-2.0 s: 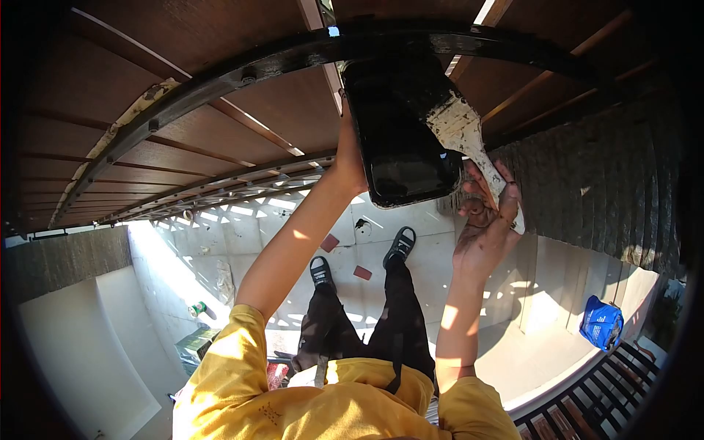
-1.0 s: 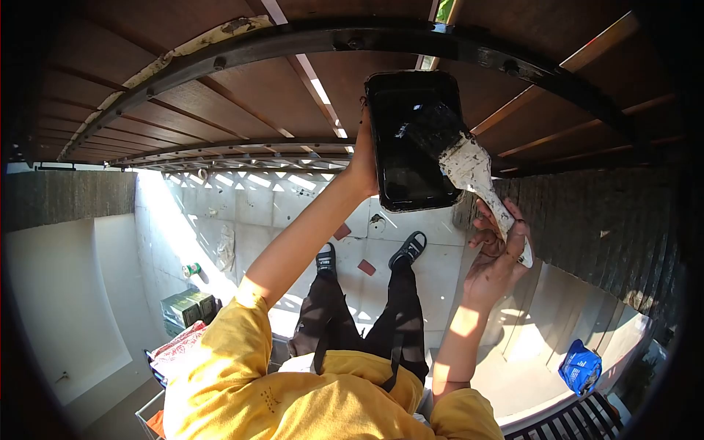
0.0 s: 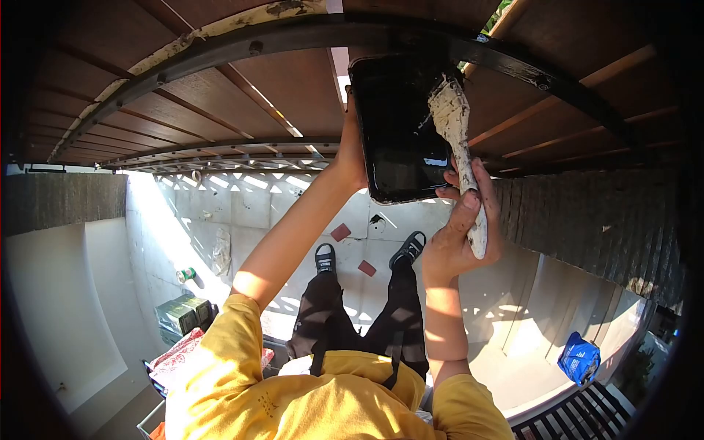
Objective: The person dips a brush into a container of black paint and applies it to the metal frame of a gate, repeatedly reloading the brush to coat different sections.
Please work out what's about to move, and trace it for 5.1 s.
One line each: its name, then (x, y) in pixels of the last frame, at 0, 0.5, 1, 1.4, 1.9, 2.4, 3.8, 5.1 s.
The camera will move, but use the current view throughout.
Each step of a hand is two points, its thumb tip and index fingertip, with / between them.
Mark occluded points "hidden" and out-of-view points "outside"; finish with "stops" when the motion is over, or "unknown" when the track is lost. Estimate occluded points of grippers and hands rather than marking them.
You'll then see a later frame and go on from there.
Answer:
black rectangular paint container: (405, 129) (400, 129) (396, 129) (396, 128) (362, 128) (357, 125) (367, 125) (376, 124)
white-handled paintbrush: (455, 132) (421, 125) (424, 122) (453, 135) (367, 126) (453, 133) (411, 137) (447, 137)
left hand: (342, 90)/(409, 93) (356, 87)/(410, 90) (337, 85)/(407, 90) (329, 84)/(405, 90) (304, 88)/(373, 94) (295, 91)/(362, 93) (312, 86)/(383, 95) (334, 87)/(385, 92)
right hand: (473, 193)/(476, 161) (432, 190)/(438, 160) (429, 175)/(442, 153) (454, 188)/(465, 162) (372, 181)/(385, 158) (453, 198)/(462, 170) (418, 188)/(429, 164) (458, 200)/(461, 167)

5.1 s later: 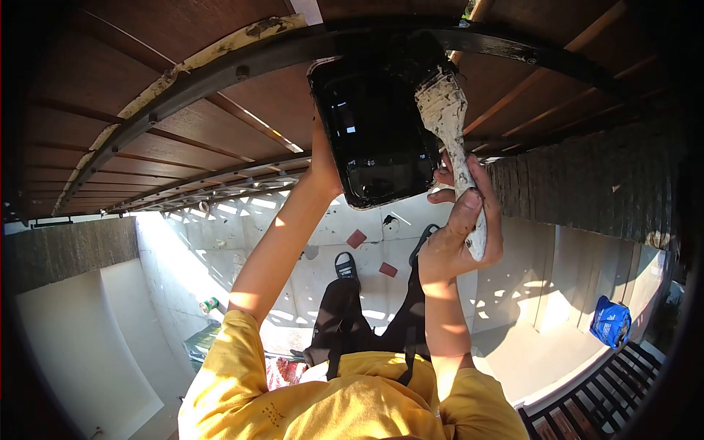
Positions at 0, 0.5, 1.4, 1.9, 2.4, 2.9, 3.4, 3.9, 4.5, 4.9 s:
black rectangular paint container: (376, 128) (376, 125) (391, 125) (392, 124) (390, 120) (394, 119) (395, 120) (391, 117) (396, 118) (404, 121)
white-handled paintbrush: (450, 130) (430, 133) (469, 102) (467, 95) (474, 89) (480, 91) (480, 90) (469, 100) (418, 85) (379, 87)
left hand: (328, 98)/(379, 94) (341, 98)/(385, 91) (328, 92)/(394, 86) (324, 92)/(390, 82) (337, 87)/(390, 83) (328, 94)/(391, 77) (328, 96)/(391, 78) (332, 86)/(388, 78) (333, 90)/(395, 80) (336, 93)/(407, 84)
right hand: (472, 190)/(468, 156) (453, 186)/(455, 160) (533, 139)/(510, 115) (519, 131)/(506, 107) (532, 114)/(520, 102) (552, 124)/(536, 99) (544, 112)/(530, 101) (533, 135)/(517, 116) (464, 107)/(470, 92) (413, 134)/(400, 101)

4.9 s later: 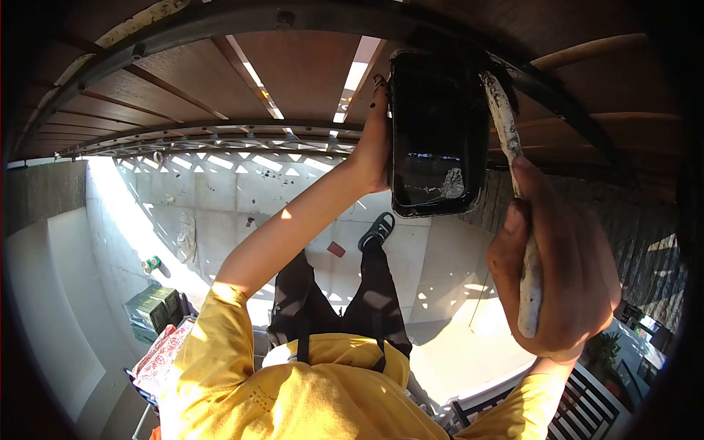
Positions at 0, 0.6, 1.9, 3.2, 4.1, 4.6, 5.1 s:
white-handled paintbrush: (508, 137) (486, 148) (490, 139) (481, 138) (486, 143) (475, 139) (476, 144)
right hand: (524, 200)/(528, 167) (483, 217)/(497, 179) (486, 207)/(487, 169) (496, 206)/(481, 171) (496, 218)/(481, 178) (494, 215)/(480, 174) (494, 218)/(481, 181)

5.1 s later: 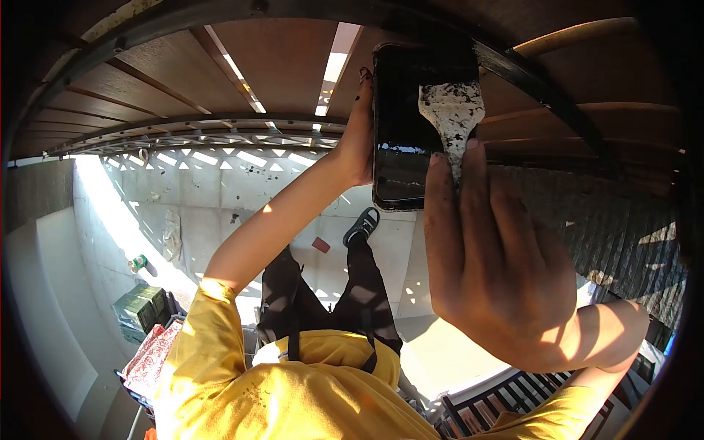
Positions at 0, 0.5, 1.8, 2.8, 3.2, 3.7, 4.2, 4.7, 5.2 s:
black rectangular paint container: (424, 125) (424, 126) (414, 135) (383, 140) (396, 140) (378, 140) (365, 141) (322, 171) (261, 257)
white-handled paintbrush: (453, 123) (445, 117) (521, 170) (436, 129) (506, 146) (444, 135) (447, 135) (412, 223) (340, 407)
left hand: (360, 78)/(435, 87) (359, 79)/(433, 88) (353, 95)/(415, 97) (337, 104)/(391, 118) (342, 99)/(404, 109) (327, 92)/(395, 103) (301, 96)/(374, 102) (245, 135)/(330, 123) (174, 217)/(260, 201)
right hand: (475, 202)/(459, 162) (470, 198)/(452, 157) (547, 231)/(533, 196) (440, 203)/(451, 166) (508, 202)/(508, 174) (444, 216)/(454, 177) (496, 212)/(475, 164) (473, 290)/(454, 256) outside/(383, 421)

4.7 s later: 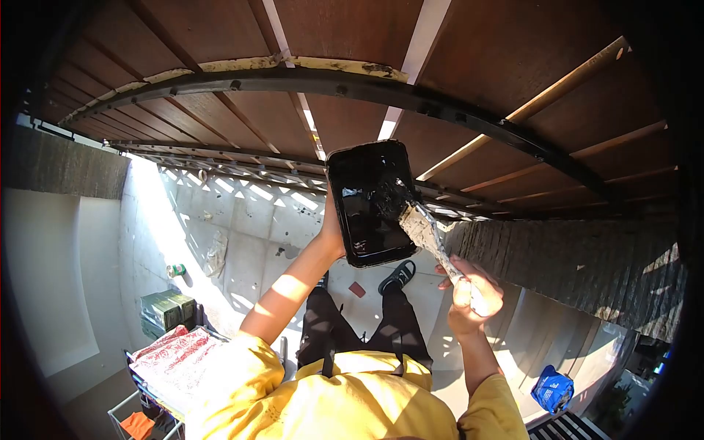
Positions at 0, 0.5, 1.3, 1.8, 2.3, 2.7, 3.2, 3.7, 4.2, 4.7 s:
black rectangular paint container: (373, 203) (325, 251) (362, 228) (342, 170) (336, 169) (343, 184) (349, 182) (347, 198) (330, 218) (296, 227)
white-handled paintbrush: (425, 233) (364, 339) (459, 286) (397, 188) (362, 195) (373, 193) (387, 211) (374, 206) (344, 251) (302, 284)
left hand: (325, 173)/(382, 173) (272, 213)/(332, 215) (320, 215)/(356, 209) (319, 146)/(351, 148) (299, 140)/(347, 143) (303, 150)/(352, 155) (305, 147)/(357, 156) (305, 158)/(359, 168) (281, 181)/(341, 186) (241, 197)/(299, 194)
right hand: (461, 277)/(452, 259) (386, 397)/(391, 369) (490, 323)/(485, 306) (399, 245)/(408, 222) (384, 216)/(388, 209) (406, 207)/(404, 202) (440, 217)/(425, 217) (425, 211)/(413, 211) (406, 260)/(390, 254) (357, 313)/(349, 288)

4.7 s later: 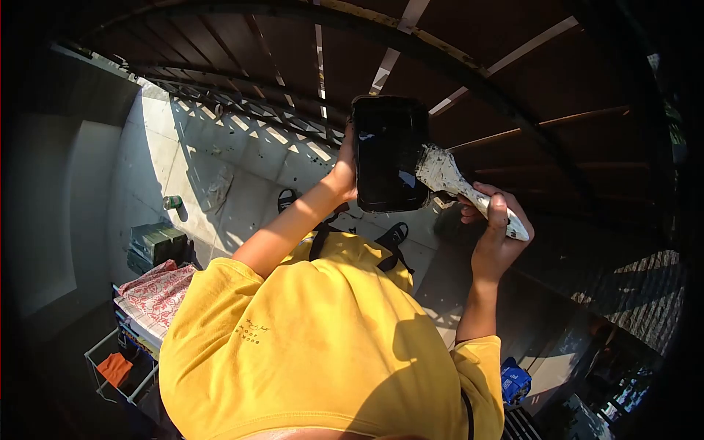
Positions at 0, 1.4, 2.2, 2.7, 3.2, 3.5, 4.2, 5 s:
black rectangular paint container: (391, 154) (371, 159) (374, 166) (387, 155) (407, 130) (411, 129) (444, 129) (457, 132)
white-handled paintbrush: (451, 179) (425, 214) (429, 216) (446, 195) (456, 160) (464, 158) (477, 161) (490, 151)
left hand: (347, 118)/(397, 129) (334, 132)/(374, 139) (338, 134)/(376, 144) (357, 123)/(388, 135) (391, 108)/(412, 115) (392, 108)/(412, 115) (422, 107)/(444, 119) (436, 105)/(458, 120)
right hand: (499, 193)/(479, 187) (447, 264)/(443, 239) (453, 262)/(449, 235) (475, 233)/(465, 216) (478, 190)/(468, 181) (475, 195)/(472, 182) (496, 199)/(488, 185) (506, 189)/(498, 171)

